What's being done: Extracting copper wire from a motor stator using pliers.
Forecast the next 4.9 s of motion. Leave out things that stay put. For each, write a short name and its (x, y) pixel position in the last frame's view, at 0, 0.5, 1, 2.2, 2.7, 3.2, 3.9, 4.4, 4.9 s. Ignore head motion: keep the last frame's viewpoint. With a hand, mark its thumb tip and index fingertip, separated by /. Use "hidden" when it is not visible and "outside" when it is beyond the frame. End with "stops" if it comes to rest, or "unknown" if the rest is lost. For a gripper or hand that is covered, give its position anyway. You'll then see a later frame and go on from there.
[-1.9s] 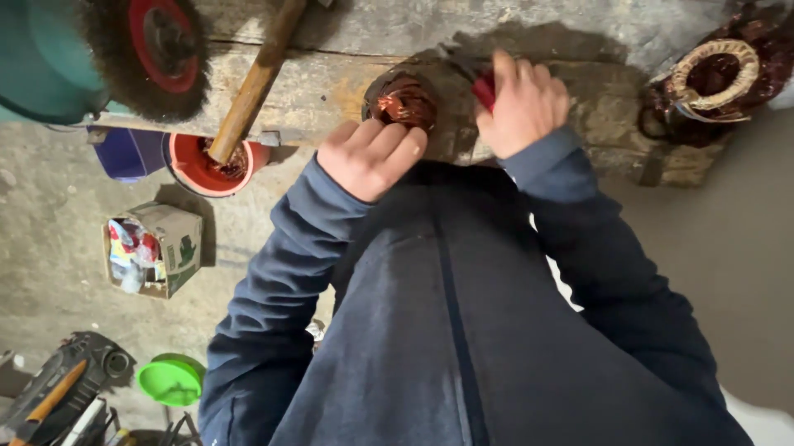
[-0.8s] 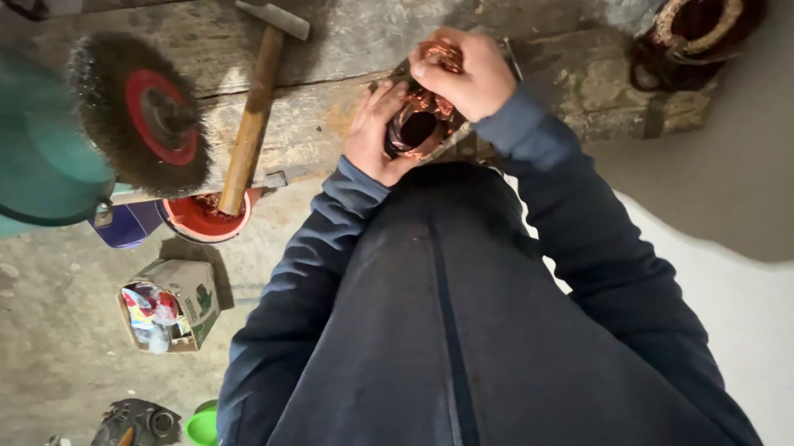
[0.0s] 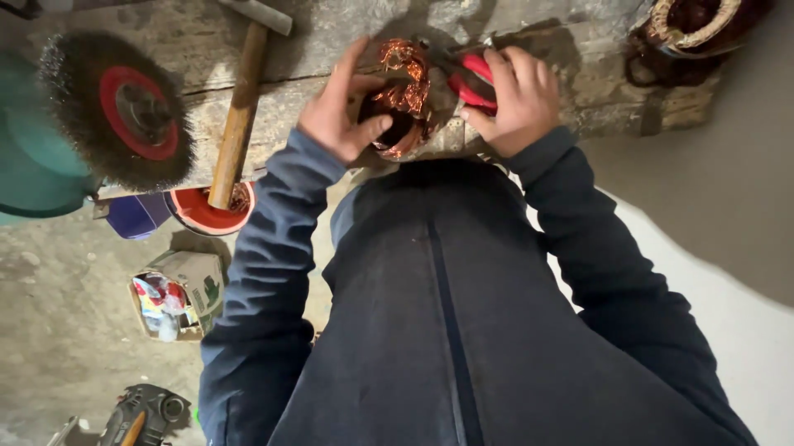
motor stator with copper windings: (399, 119) (410, 119) (404, 120) (415, 119) (414, 111) (421, 115) (435, 114) stops
red-handled pliers: (466, 77) (494, 100) (545, 144) (490, 171) (489, 185) (483, 174) (482, 178) (467, 183) (474, 189)
left hand: (393, 128)/(360, 41) (396, 77)/(411, 31) (372, 107)/(386, 62) (408, 162)/(411, 83) (411, 154)/(395, 81) (421, 155)/(392, 83) (432, 155)/(436, 66) (432, 153)/(439, 71) (430, 156)/(440, 73)
right hand: (466, 110)/(491, 52) (519, 124)/(496, 118) (524, 186)/(507, 137) (481, 189)/(503, 148) (475, 188)/(502, 151) (463, 194)/(492, 157) (462, 192)/(492, 160) (453, 199)/(465, 174) (457, 219)/(445, 188)

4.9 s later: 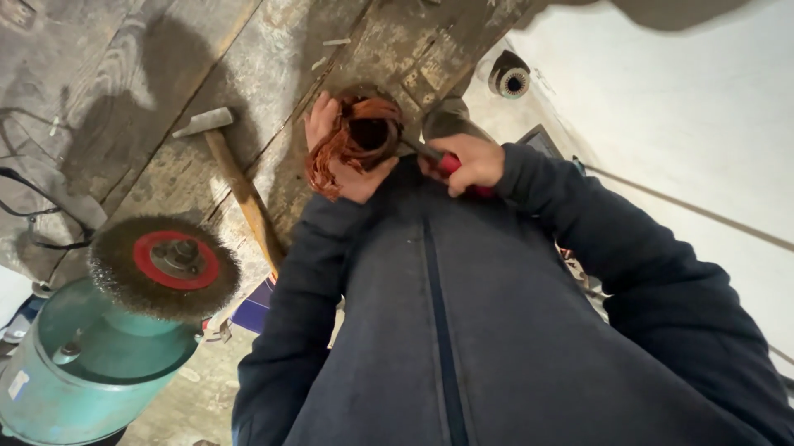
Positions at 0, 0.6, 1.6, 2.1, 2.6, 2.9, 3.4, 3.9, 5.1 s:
motor stator with copper windings: (368, 129) (368, 125) (370, 121) (373, 123) (365, 126) (369, 145) (367, 136) (356, 125) (345, 114)
red-handled pliers: (444, 161) (439, 162) (443, 152) (441, 147) (430, 172) (429, 195) (436, 183) (428, 163) (412, 143)
left hand: (394, 158)/(336, 99) (394, 155)/(337, 100) (396, 150)/(336, 93) (400, 151)/(337, 92) (392, 158)/(328, 98) (392, 173)/(332, 114) (391, 166)/(336, 112) (390, 152)/(318, 107) (379, 130)/(302, 98)
right hand: (455, 191)/(428, 171) (436, 179)/(449, 158) (449, 171)/(442, 159) (454, 178)/(433, 174) (448, 194)/(418, 199) (452, 204)/(425, 215) (447, 207)/(421, 190) (435, 179)/(437, 133) (422, 173)/(403, 168)

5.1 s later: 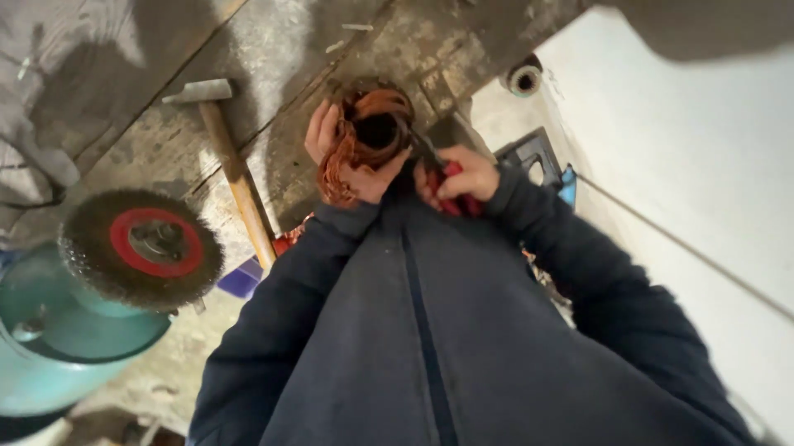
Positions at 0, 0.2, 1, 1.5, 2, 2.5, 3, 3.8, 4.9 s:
motor stator with copper windings: (376, 126) (373, 124) (382, 136) (396, 139) (387, 145) (382, 150) (375, 159) (382, 149) (381, 153)
red-handled pliers: (438, 165) (428, 172) (485, 152) (557, 108) (458, 44) (463, 35) stops
left hand: (406, 145)/(335, 105) (400, 144)/(330, 104) (411, 162)/(343, 119) (417, 161)/(348, 123) (423, 172)/(345, 126) (419, 163)/(341, 132) (392, 152)/(334, 139) (395, 150)/(340, 134) (406, 151)/(339, 136)
right hand: (444, 197)/(423, 186) (439, 192)/(418, 186) (479, 180)/(454, 165) (555, 140)/(501, 123) (443, 85)/(417, 56) (400, 148)/(405, 130) (400, 156)/(413, 145) (415, 143)/(429, 123) (422, 127)/(413, 81)

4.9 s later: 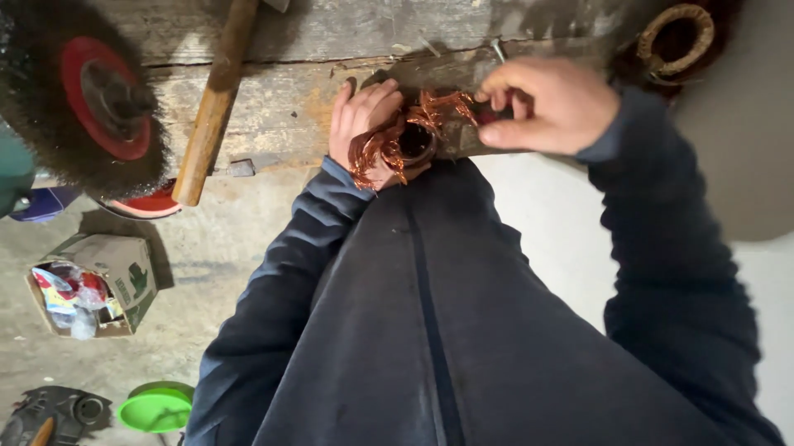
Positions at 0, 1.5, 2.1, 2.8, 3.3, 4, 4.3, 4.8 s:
motor stator with copper windings: (412, 136) (418, 142) (390, 115) (396, 112) (392, 104) (368, 117) (382, 146) (406, 162)
red-handled pliers: (497, 106) (497, 106) (491, 127) (470, 164) (459, 172) (520, 138) (545, 86) (555, 84)
left hand: (427, 150)/(394, 95) (430, 163)/(401, 100) (399, 158)/(376, 69) (403, 157)/(382, 61) (397, 152)/(367, 58) (373, 171)/(364, 69) (392, 198)/(372, 103) (394, 168)/(368, 107)
right hand: (483, 140)/(489, 105) (450, 155)/(457, 125) (502, 154)/(523, 130) (502, 198)/(507, 159) (493, 203)/(498, 159) (511, 151)/(543, 121) (529, 111)/(572, 74) (455, 168)/(460, 112)

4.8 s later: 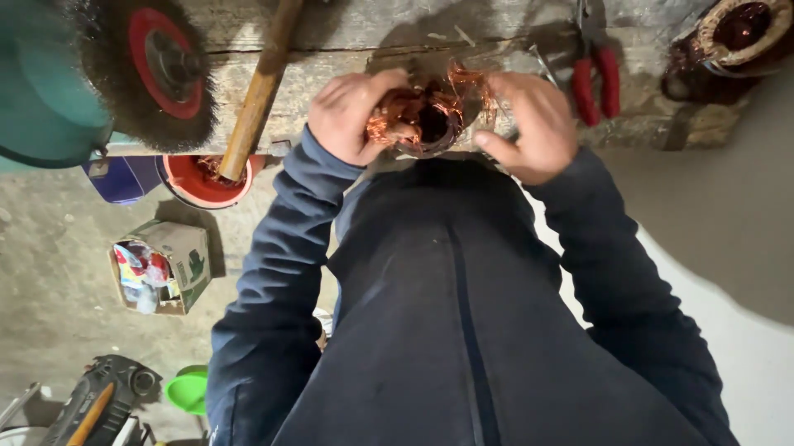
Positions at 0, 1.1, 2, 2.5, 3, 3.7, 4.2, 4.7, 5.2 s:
motor stator with copper windings: (427, 120) (394, 115) (431, 106) (480, 82) (479, 91) (474, 96) (460, 117) (448, 81) (471, 77)
left hand: (415, 125)/(393, 64) (434, 140)/(395, 57) (436, 140)/(411, 52) (480, 133)/(458, 17) (449, 142)/(441, 49) (465, 129)/(467, 52) (443, 147)/(454, 81) (434, 100)/(436, 49) (442, 93)/(450, 48)
right hand: (478, 132)/(484, 74) (387, 86)/(389, 71) (449, 165)/(457, 128) (485, 117)/(512, 82) (517, 112)/(519, 71) (502, 129)/(506, 87) (480, 160)/(479, 127) (477, 122)/(466, 100) (477, 128)/(508, 110)

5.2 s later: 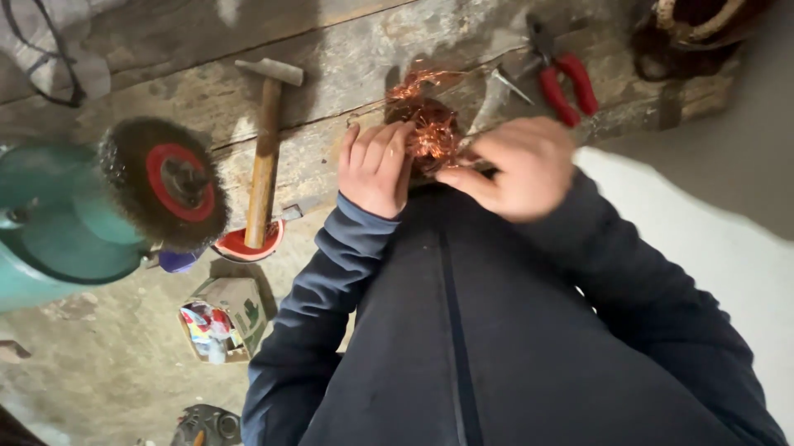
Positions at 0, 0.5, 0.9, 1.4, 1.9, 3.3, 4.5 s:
motor stator with copper windings: (429, 139) (403, 148) (422, 140) (427, 145) (433, 148) (407, 176) (413, 190)
red-handled pliers: (558, 73) (558, 73) (558, 73) (558, 73) (558, 73) (543, 154) (463, 224)
left hand: (410, 157)/(404, 123) (440, 170)/(382, 113) (449, 171)/(390, 112) (451, 173)/(395, 113) (451, 177)/(408, 120) (350, 169)/(386, 163) (433, 199)/(427, 174)
right hand: (445, 183)/(469, 157) (421, 166)/(409, 156) (449, 163)/(452, 154) (414, 141)/(418, 110) (458, 202)/(449, 179) (532, 175)/(523, 139) (471, 236)/(458, 204)

